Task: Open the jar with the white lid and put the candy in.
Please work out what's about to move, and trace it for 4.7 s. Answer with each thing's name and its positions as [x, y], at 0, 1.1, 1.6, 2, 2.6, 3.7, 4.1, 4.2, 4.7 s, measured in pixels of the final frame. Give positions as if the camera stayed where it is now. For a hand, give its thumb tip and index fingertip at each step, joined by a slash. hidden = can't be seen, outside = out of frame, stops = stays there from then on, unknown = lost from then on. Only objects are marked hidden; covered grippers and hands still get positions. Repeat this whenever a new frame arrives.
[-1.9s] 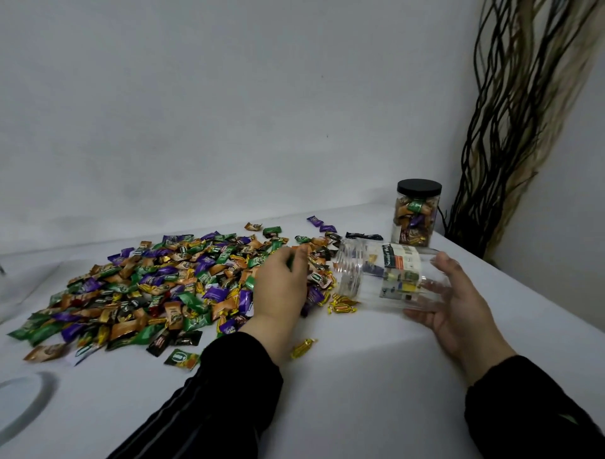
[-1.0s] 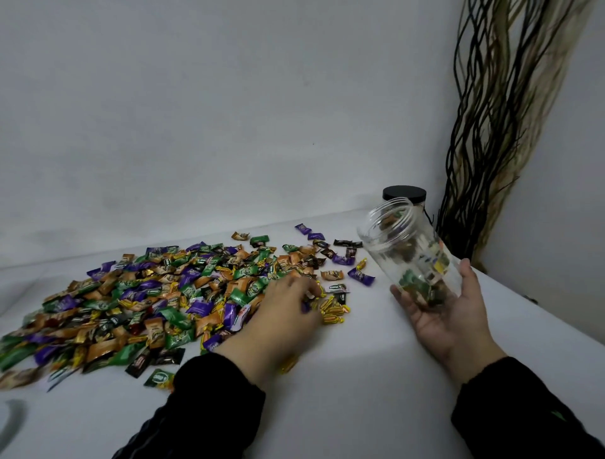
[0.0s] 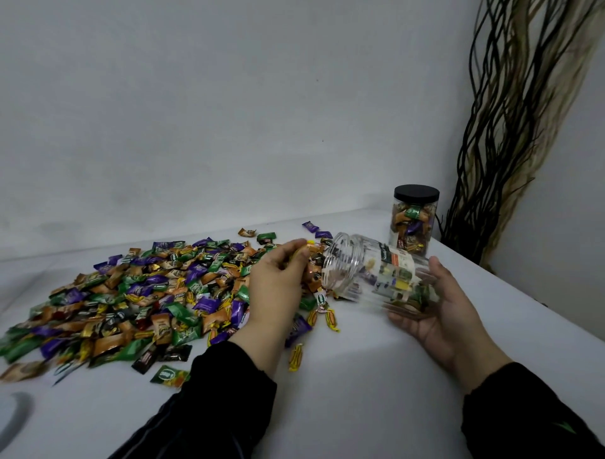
clear plastic jar: [380, 275] [391, 262] [390, 260] [376, 269] [369, 278] [404, 250] [397, 262] [392, 263] [365, 286]
left hand: [306, 251]/[309, 242] [342, 281]/[342, 263] [332, 296]/[328, 285] [306, 237]/[310, 250] [336, 240]/[355, 264] [301, 292]/[307, 277] [292, 279]/[300, 268] [292, 269]/[294, 258] [304, 239]/[323, 247]
right hand: [425, 259]/[404, 273] [388, 302]/[416, 240] [389, 298]/[415, 238] [381, 308]/[398, 243] [364, 314]/[380, 245] [396, 295]/[431, 249] [403, 283]/[419, 248] [399, 291]/[411, 252] [385, 319]/[376, 265]

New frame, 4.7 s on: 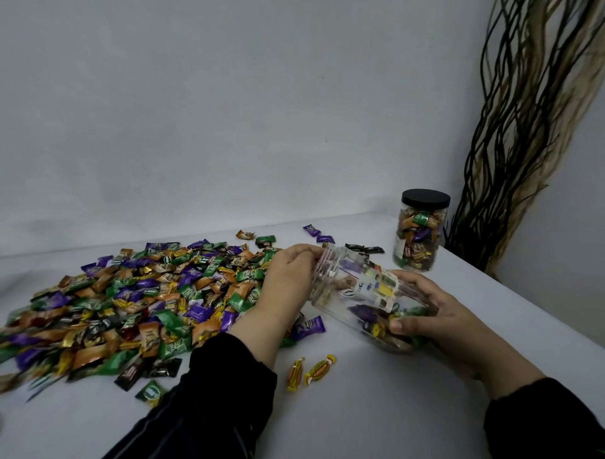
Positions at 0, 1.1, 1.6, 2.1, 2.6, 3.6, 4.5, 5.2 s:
clear plastic jar: [372, 298] [402, 270] [364, 298] [382, 277] [441, 261] [401, 274] [408, 265] [400, 274]
left hand: [307, 245]/[327, 254] [316, 286]/[307, 290] [273, 218]/[296, 230] [315, 226]/[341, 247] [391, 306]/[388, 276] [350, 204]/[355, 225] [329, 276]/[322, 269] [338, 202]/[356, 228]
right hand: [394, 337]/[384, 275] [442, 265]/[425, 268] [399, 284]/[380, 277] [423, 271]/[404, 274] [483, 253]/[461, 263] [430, 259]/[407, 268] [445, 253]/[424, 265] [434, 256]/[410, 264]

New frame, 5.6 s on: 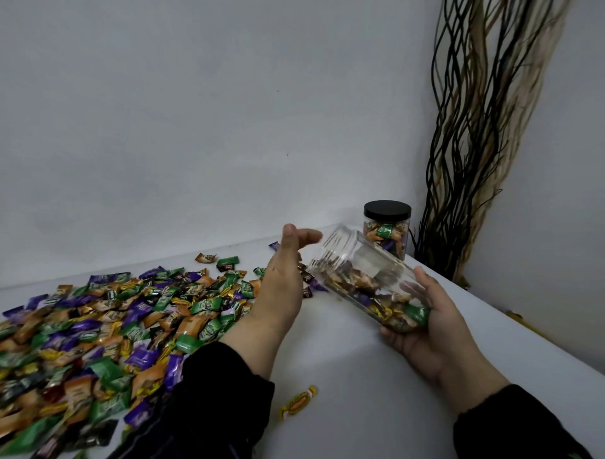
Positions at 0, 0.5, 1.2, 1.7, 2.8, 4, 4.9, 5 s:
clear plastic jar: [372, 280] [349, 275] [398, 266] [387, 265] [379, 273] [383, 264] [365, 275] [367, 275]
left hand: [305, 226]/[324, 237] [347, 270]/[314, 228] [344, 290]/[335, 261] [331, 287]/[318, 282] [302, 235]/[315, 243] [310, 276]/[303, 270] [318, 183]/[324, 213] [327, 184]/[332, 213]
right hand: [409, 268]/[386, 280] [367, 313]/[375, 282] [385, 304]/[419, 248] [379, 312]/[407, 254] [377, 315]/[404, 248] [379, 307]/[411, 243] [368, 319]/[391, 249] [367, 318]/[392, 248]

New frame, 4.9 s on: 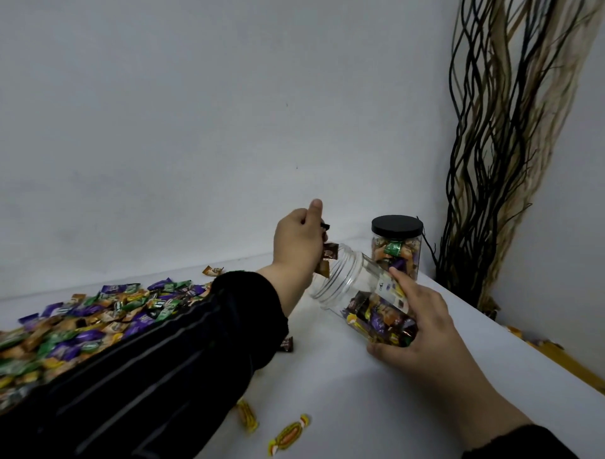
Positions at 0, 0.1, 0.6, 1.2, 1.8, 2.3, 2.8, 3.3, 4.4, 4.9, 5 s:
clear plastic jar: [366, 297] [367, 298] [369, 293] [357, 287] [351, 292] [347, 293] [336, 300] [337, 292] [300, 325] [304, 321] [307, 312]
left hand: [317, 197]/[323, 229] [327, 199]/[332, 229] [303, 217]/[331, 244] [303, 263]/[298, 258] [305, 297]/[293, 294] [277, 257]/[265, 275] [299, 223]/[302, 252] [265, 285]/[267, 294] [181, 256]/[206, 279] [241, 286]/[251, 284] [230, 288]/[241, 281]
right hand: [369, 346]/[394, 270] [367, 346]/[394, 269] [369, 341]/[398, 269] [353, 334]/[386, 262] [353, 339]/[377, 266] [352, 341]/[371, 269] [336, 350]/[357, 270] [336, 341]/[362, 265] [315, 378]/[316, 289] [308, 376]/[316, 286] [314, 369]/[327, 282]

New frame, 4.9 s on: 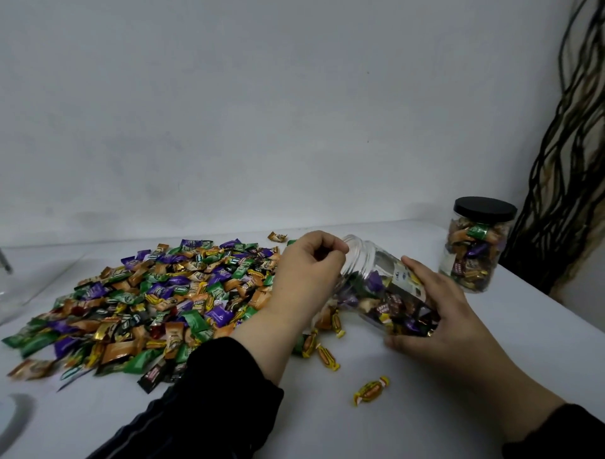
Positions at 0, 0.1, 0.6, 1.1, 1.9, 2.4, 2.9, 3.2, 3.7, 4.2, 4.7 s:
clear plastic jar: [389, 291] [391, 283] [428, 274] [406, 275] [381, 288] [413, 281] [395, 284] [385, 288] [360, 312] [376, 290] [392, 283]
handful of wrapped candies: hidden hidden hidden hidden hidden hidden hidden [284, 290] [305, 267] hidden hidden
left hand: [331, 251]/[342, 250] [318, 252]/[329, 246] [356, 314]/[341, 300] [305, 238]/[302, 264] [324, 211]/[351, 238] [382, 374]/[346, 322] [324, 312]/[310, 307] [294, 272]/[293, 287] [292, 234]/[299, 248] [324, 242]/[350, 242] [333, 310]/[328, 282]
right hand: [389, 342]/[405, 259] [395, 337]/[415, 256] [409, 314]/[442, 254] [398, 328]/[427, 262] [380, 345]/[398, 264] [405, 325]/[433, 262] [389, 335]/[416, 260] [384, 344]/[404, 261] [367, 367]/[377, 278] [367, 350]/[391, 266] [377, 334]/[405, 265]

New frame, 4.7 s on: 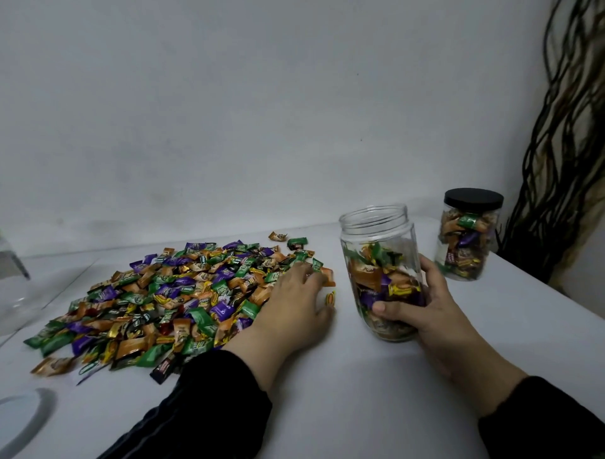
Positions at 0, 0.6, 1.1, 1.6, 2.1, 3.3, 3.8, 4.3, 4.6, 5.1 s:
clear plastic jar: [384, 273] [384, 273] [371, 272] [375, 272] [383, 270] [368, 279] [402, 267] [384, 283] [382, 280] [365, 278]
left hand: [331, 302]/[325, 275] [336, 286]/[322, 278] [272, 207]/[277, 215] [345, 218]/[345, 250] [321, 291]/[308, 273] [297, 176]/[347, 213] [316, 303]/[301, 279] [316, 288]/[300, 279] [307, 278]/[294, 280] [255, 184]/[269, 207]
right hand: [370, 320]/[396, 255] [375, 317]/[400, 254] [369, 330]/[393, 258] [368, 327]/[392, 256] [377, 317]/[404, 252] [370, 335]/[386, 255] [388, 293]/[406, 259] [373, 320]/[396, 271] [368, 320]/[404, 264] [361, 337]/[395, 262]

